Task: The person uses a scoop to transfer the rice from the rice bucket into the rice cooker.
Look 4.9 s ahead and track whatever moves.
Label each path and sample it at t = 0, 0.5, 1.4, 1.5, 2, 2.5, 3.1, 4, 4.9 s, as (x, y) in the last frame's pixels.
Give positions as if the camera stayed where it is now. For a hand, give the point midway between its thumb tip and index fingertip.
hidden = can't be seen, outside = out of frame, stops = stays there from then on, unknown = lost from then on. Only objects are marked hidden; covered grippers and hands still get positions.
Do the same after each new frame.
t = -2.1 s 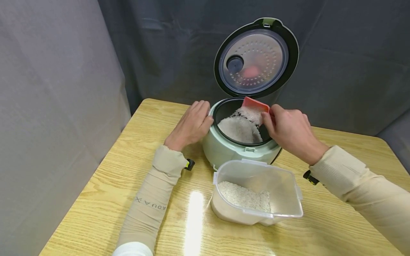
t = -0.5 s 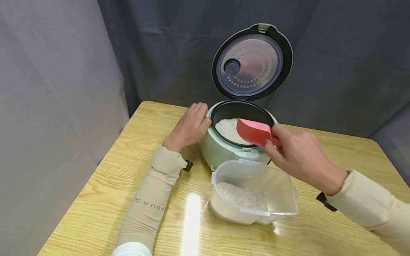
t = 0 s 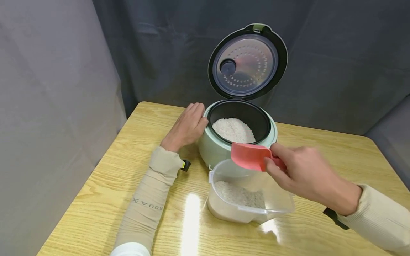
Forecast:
red plastic scoop: (252, 156) (250, 180) (242, 192) stops
right hand: (278, 164) (273, 183) (255, 191) stops

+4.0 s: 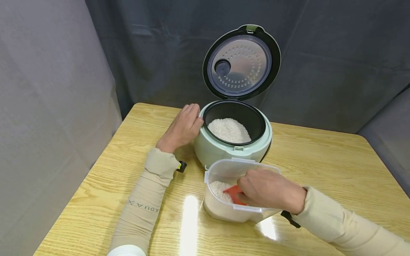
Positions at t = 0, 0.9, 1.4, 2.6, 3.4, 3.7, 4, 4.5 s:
red plastic scoop: (235, 194) (235, 194) (236, 194) (231, 195) (225, 190) (225, 185) (226, 183) (228, 180)
right hand: (252, 194) (252, 193) (252, 193) (244, 195) (238, 189) (240, 184) (247, 182) (248, 181)

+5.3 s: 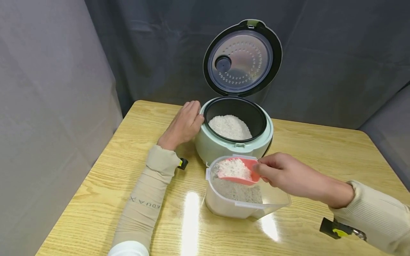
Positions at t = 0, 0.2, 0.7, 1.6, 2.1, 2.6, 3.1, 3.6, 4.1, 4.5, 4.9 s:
red plastic scoop: (239, 171) (245, 168) (250, 155) (260, 116) (263, 113) (262, 111) (259, 110) (260, 118) (256, 137) (256, 144) (254, 162)
right hand: (265, 175) (269, 172) (271, 159) (277, 123) (278, 119) (276, 117) (276, 118) (280, 126) (280, 144) (284, 152) (279, 165)

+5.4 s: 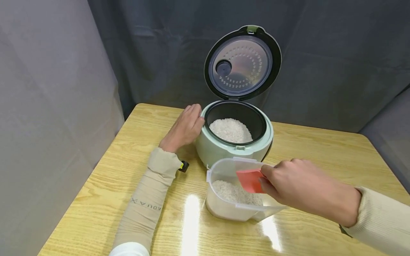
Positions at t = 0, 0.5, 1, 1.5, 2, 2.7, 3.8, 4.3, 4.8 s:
red plastic scoop: (252, 180) (253, 187) (252, 193) (248, 197) (244, 196) (238, 195) (231, 192) (229, 190) (227, 189)
right hand: (274, 181) (273, 185) (267, 187) (259, 190) (253, 196) (249, 194) (240, 195) (237, 193) (237, 191)

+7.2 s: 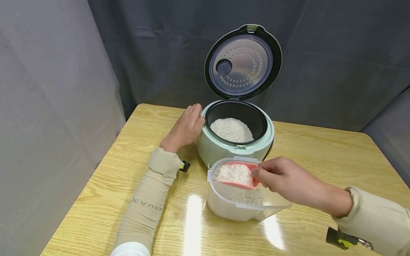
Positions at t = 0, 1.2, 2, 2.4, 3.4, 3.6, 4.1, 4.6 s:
red plastic scoop: (238, 175) (261, 131) (259, 119) (262, 116) (260, 112) (261, 116) (258, 141) (252, 168)
right hand: (260, 178) (281, 140) (277, 127) (282, 123) (278, 122) (281, 126) (283, 150) (278, 174)

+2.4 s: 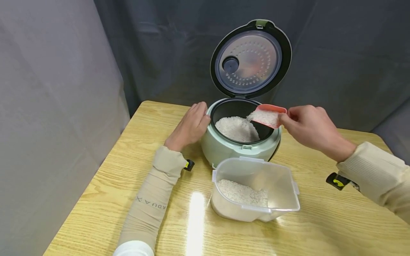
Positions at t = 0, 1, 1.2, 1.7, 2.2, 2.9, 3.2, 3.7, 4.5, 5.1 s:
red plastic scoop: (269, 116) (268, 111) (268, 116) (265, 143) (259, 171) (253, 185) (251, 190) (249, 194) (244, 193) (239, 191)
right hand: (291, 124) (286, 122) (289, 127) (292, 152) (287, 177) (272, 184) (266, 186) (260, 189) (258, 190) (253, 189)

